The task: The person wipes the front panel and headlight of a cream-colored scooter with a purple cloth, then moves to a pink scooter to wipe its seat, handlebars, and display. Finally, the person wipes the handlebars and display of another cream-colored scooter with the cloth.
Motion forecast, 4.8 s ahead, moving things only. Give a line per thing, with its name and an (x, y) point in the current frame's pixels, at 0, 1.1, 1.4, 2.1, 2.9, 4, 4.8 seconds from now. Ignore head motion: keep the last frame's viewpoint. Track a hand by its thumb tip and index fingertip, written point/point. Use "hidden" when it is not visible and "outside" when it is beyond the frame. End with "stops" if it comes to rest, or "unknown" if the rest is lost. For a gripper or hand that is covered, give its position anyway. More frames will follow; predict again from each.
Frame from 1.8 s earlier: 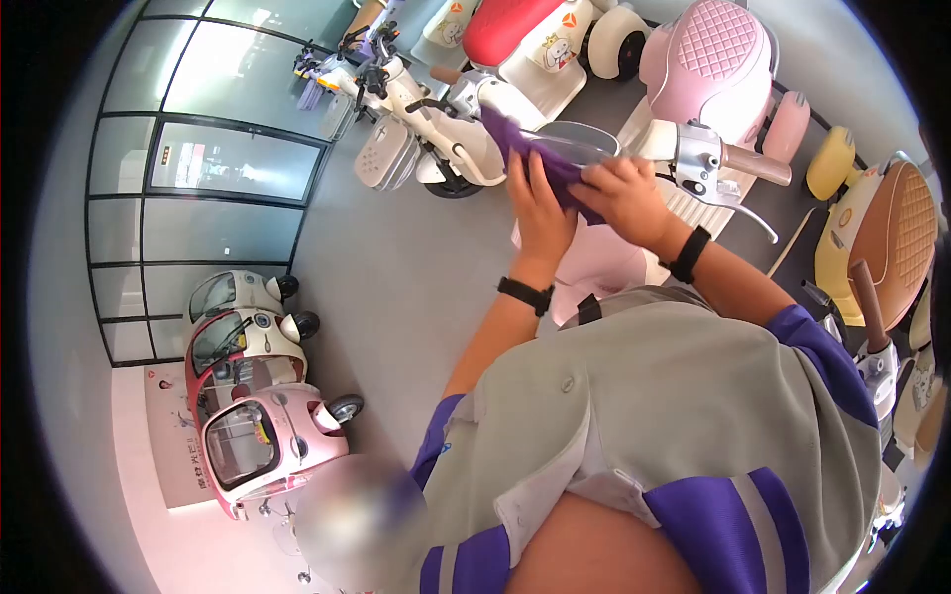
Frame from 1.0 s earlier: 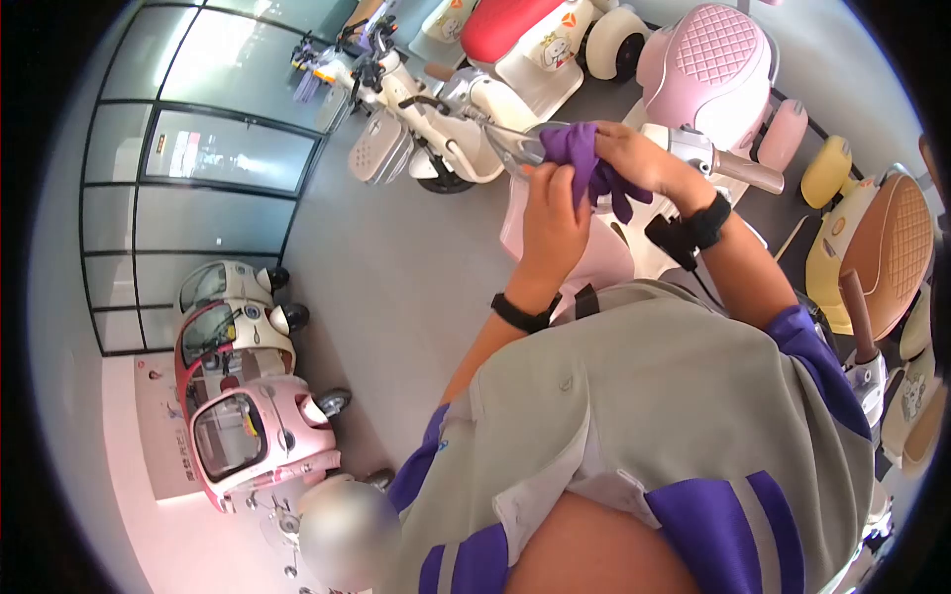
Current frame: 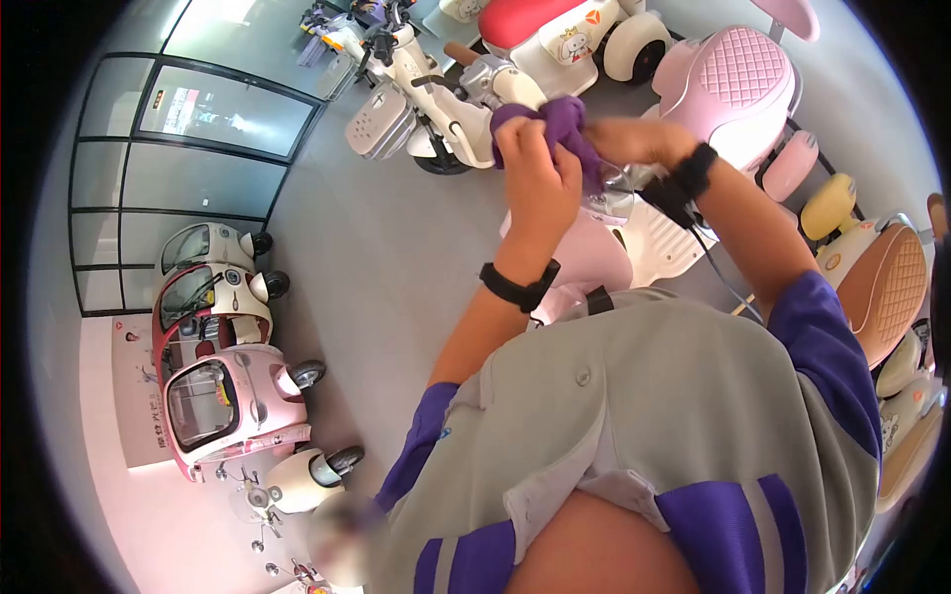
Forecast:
purple cloth: (559, 126) (543, 137) (531, 174) (541, 180) (553, 172) (505, 186) (508, 184)
left hand: (557, 149)/(543, 123) (585, 181)/(581, 150) (571, 217)/(568, 188) (562, 206)/(561, 184) (561, 193)/(566, 171) (504, 217)/(511, 209) (524, 208)/(529, 194)
right hand: (574, 147)/(573, 159) (571, 149)/(547, 118) (559, 200)/(545, 194) (570, 218)/(542, 185) (581, 219)/(562, 171) (502, 207)/(488, 189) (499, 201)/(497, 194)

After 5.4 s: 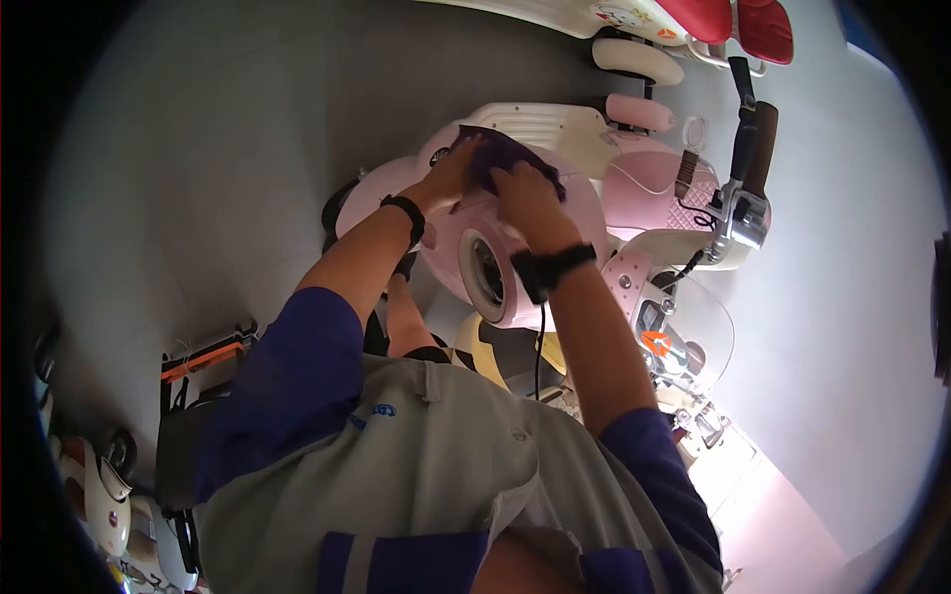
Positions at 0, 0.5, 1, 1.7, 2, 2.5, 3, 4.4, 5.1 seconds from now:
purple cloth: (504, 157) (474, 137) (445, 144) (482, 198) (557, 220) (588, 218) (589, 199) (581, 245) (586, 256)
left hand: (484, 175)/(489, 138) (486, 164)/(481, 146) (456, 166)/(433, 144) (477, 229)/(481, 214) (538, 252)/(535, 216) (565, 251)/(577, 208) (555, 220)/(564, 193) (540, 267)/(573, 234) (548, 286)/(585, 253)
right hand: (505, 195)/(497, 180) (499, 151)/(486, 141) (473, 159)/(460, 158) (517, 220)/(500, 203) (567, 286)/(567, 248) (564, 287)/(587, 266) (564, 254)/(584, 226) (539, 298)/(558, 282) (529, 315)/(551, 295)

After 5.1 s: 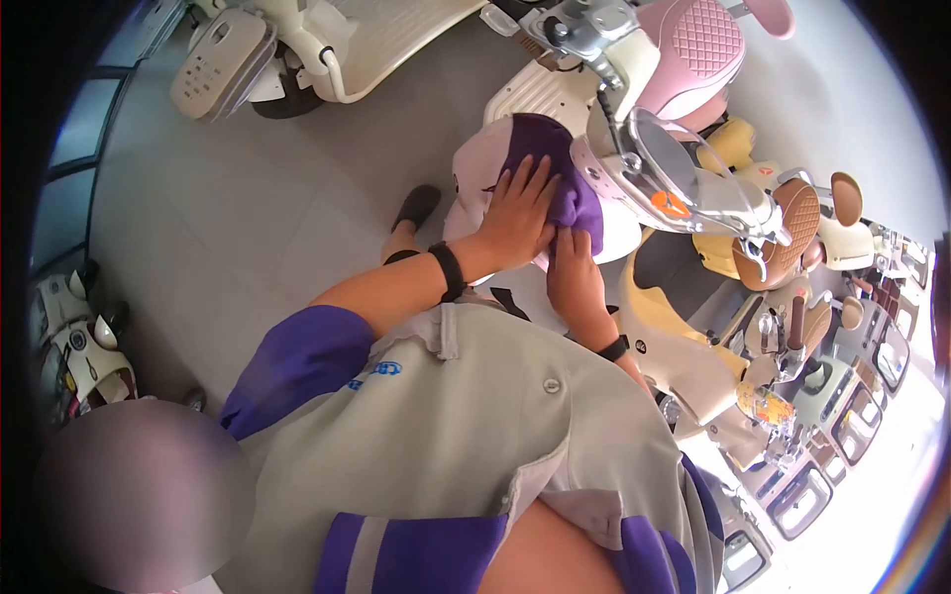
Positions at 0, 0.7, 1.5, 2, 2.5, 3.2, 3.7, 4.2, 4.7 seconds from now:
purple cloth: (562, 177) (502, 109) (500, 124) (542, 164) (559, 210) (569, 248) (623, 243) (615, 249) (593, 264)
left hand: (547, 225)/(553, 177) (504, 124)/(509, 139) (489, 148)/(492, 147) (503, 133)/(514, 128) (519, 229)/(544, 223) (527, 274)/(546, 252) (574, 282)/(610, 263) (608, 285)/(612, 279) (582, 291)/(587, 283)
right hand: (553, 258)/(561, 229) (485, 128)/(489, 111) (468, 141)/(478, 136) (503, 161)/(512, 144) (557, 254)/(576, 237) (551, 283)/(567, 272) (633, 265)/(634, 258) (631, 244)/(622, 234) (604, 266)/(612, 252)

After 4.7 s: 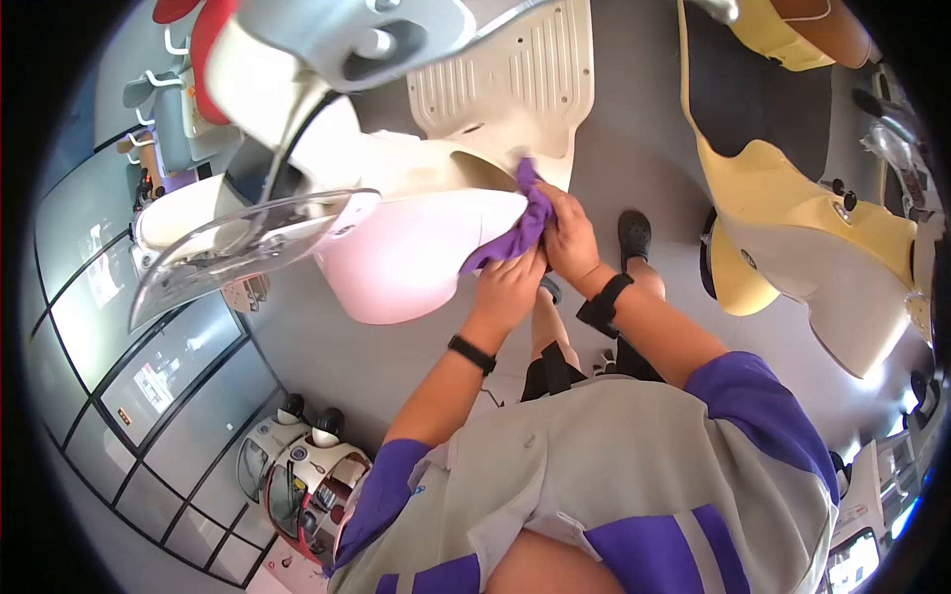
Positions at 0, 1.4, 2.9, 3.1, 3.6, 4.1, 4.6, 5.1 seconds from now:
purple cloth: (522, 226) (541, 218) (309, 280) (336, 281) (352, 296) (360, 294) (390, 298) (369, 317)
left hand: (532, 270)/(537, 254) (525, 266)/(530, 243) (365, 301)/(347, 279) (396, 291)/(382, 274) (418, 306)/(403, 287) (426, 299)/(401, 281) (432, 302)/(416, 288) (410, 318)/(400, 306)
right hand: (543, 215)/(539, 188) (548, 220)/(557, 195) (333, 317)/(312, 307) (356, 328)/(340, 321) (365, 340)/(344, 329) (371, 340)/(347, 329) (401, 335)/(383, 327) (378, 353)/(356, 356)

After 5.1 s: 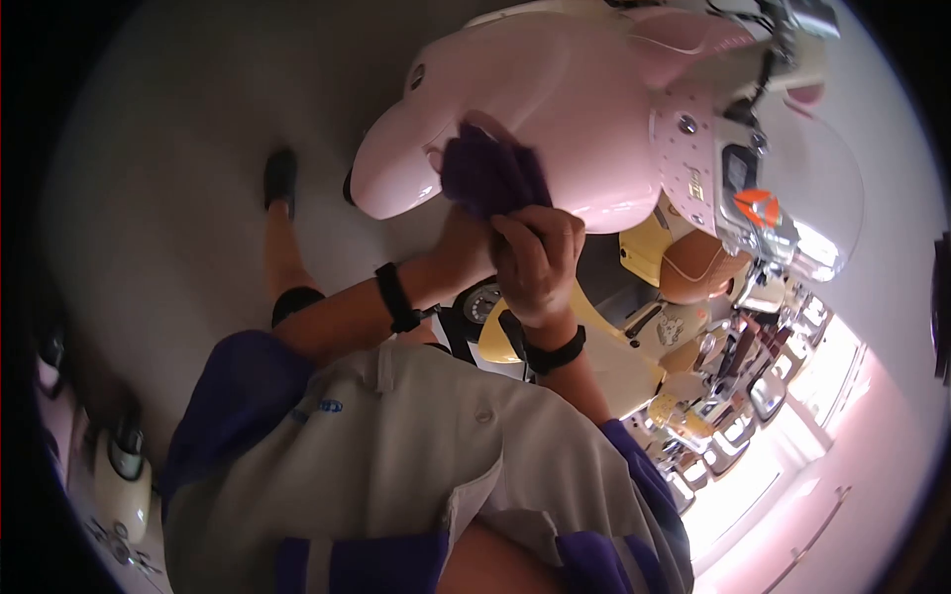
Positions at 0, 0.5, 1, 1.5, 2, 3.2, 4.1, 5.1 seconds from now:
purple cloth: (493, 174) (604, 131) (591, 174) (595, 125) (574, 143) hidden hidden (846, 39)
left hand: (527, 228)/(527, 207) (592, 211)/(612, 162) (564, 255)/(591, 240) (545, 149)/(570, 125) (498, 71)/(538, 54) unknown
right hand: (511, 236)/(503, 214) (604, 213)/(625, 192) (567, 249)/(598, 227) (587, 156)/(614, 141) (615, 184)/(628, 175) unknown

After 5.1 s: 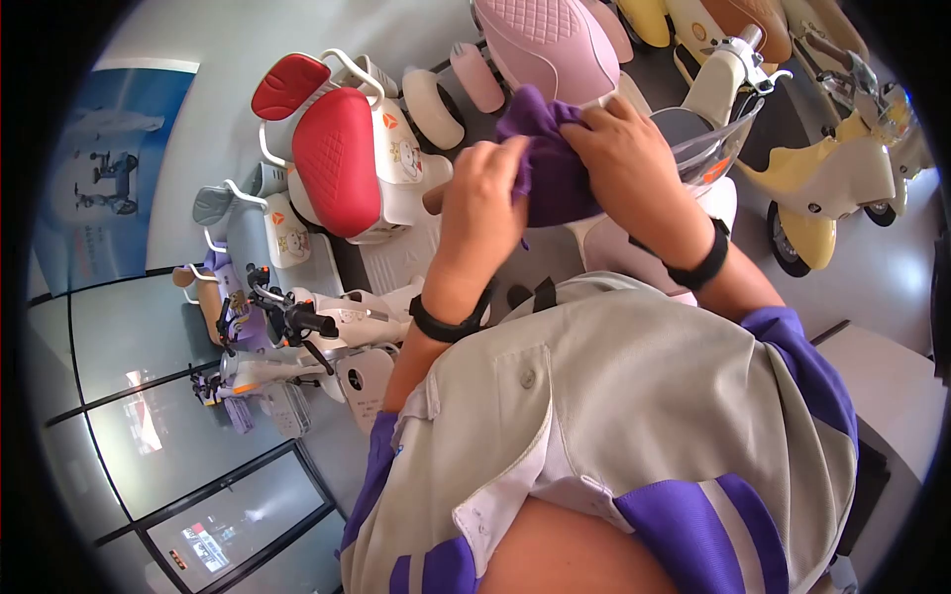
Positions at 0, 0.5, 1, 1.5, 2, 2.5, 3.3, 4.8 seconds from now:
purple cloth: (548, 160) (565, 185) (552, 211) (538, 222) (466, 239) (398, 291) (310, 332) (287, 338)
left hand: (515, 189)/(524, 142) (551, 238)/(566, 198) (513, 245)/(513, 204) (486, 226)/(487, 204) (427, 253)/(417, 220) (367, 292)/(357, 280) (311, 346)/(295, 336) (272, 350)/(269, 342)
right hand: (587, 150)/(578, 140) (600, 213)/(594, 185) (606, 230)/(591, 172) (598, 234)/(581, 196) (524, 230)/(493, 203) (430, 271)/(399, 255) (292, 332)/(307, 316) (288, 320)/(276, 314)

